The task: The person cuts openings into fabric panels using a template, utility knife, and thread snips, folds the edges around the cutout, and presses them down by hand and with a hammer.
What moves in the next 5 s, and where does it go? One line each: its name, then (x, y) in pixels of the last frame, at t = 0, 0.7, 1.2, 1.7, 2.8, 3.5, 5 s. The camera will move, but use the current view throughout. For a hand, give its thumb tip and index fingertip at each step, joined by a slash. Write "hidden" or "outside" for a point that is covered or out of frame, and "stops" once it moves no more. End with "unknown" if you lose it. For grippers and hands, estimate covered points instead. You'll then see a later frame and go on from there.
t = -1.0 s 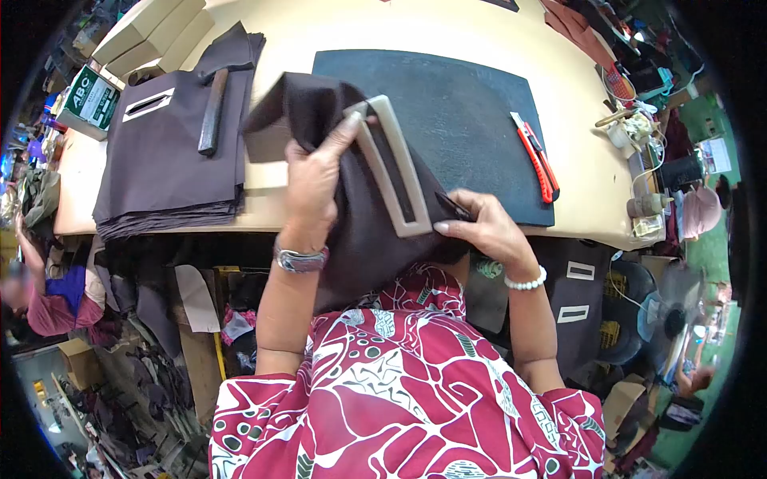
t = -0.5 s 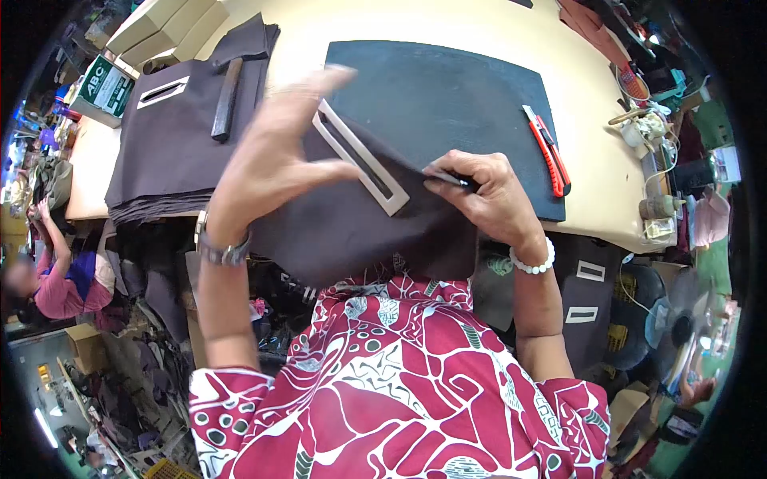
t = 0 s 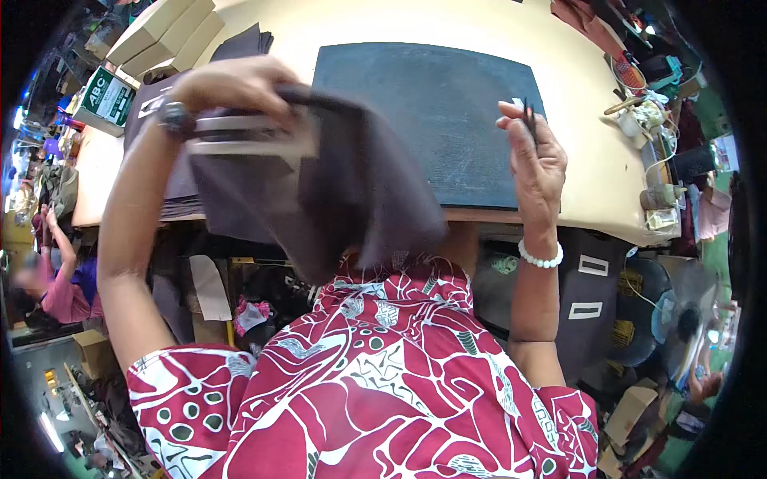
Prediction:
dark brown fabric panel with beige-framed slots: (318, 180) (315, 139) (341, 138) (335, 146) (338, 140) (340, 131) (327, 139)
black thread snips: (530, 125) (474, 172) (413, 170) (408, 168) (405, 174) (413, 155) (496, 146)
left hand: (285, 127)/(294, 115) (378, 96)/(371, 97) (384, 121)/(386, 118) (382, 138)/(385, 138) (380, 136)/(386, 143) (389, 133)/(389, 123) (366, 131)/(374, 129)
right hand: (509, 124)/(501, 110) (476, 153)/(457, 140) (422, 161)/(419, 164) (415, 156)/(416, 157) (420, 162)/(418, 169) (425, 154)/(429, 160) (371, 117)/(378, 118)

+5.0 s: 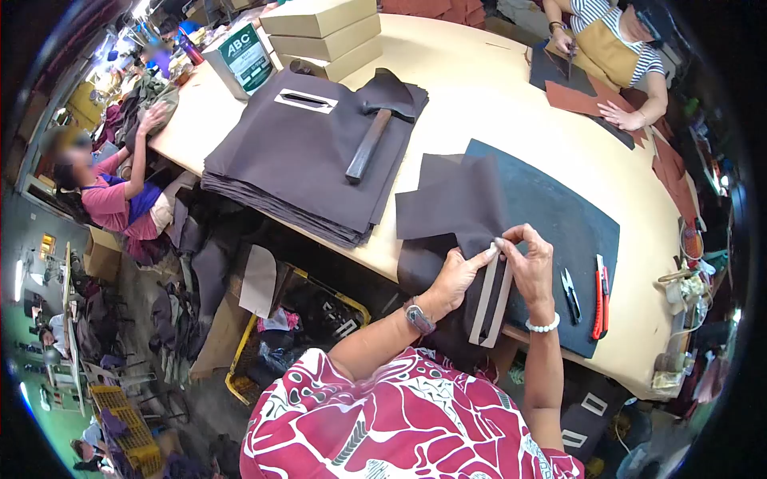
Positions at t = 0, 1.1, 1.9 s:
dark brown fabric panel with beige-framed slots: (461, 239) (470, 275) (467, 271)
left hand: (493, 249)/(498, 249) (479, 245)/(487, 222) (498, 270)/(505, 266)
right hand: (502, 241)/(506, 244) (523, 282)/(529, 253) (513, 306)/(520, 277)

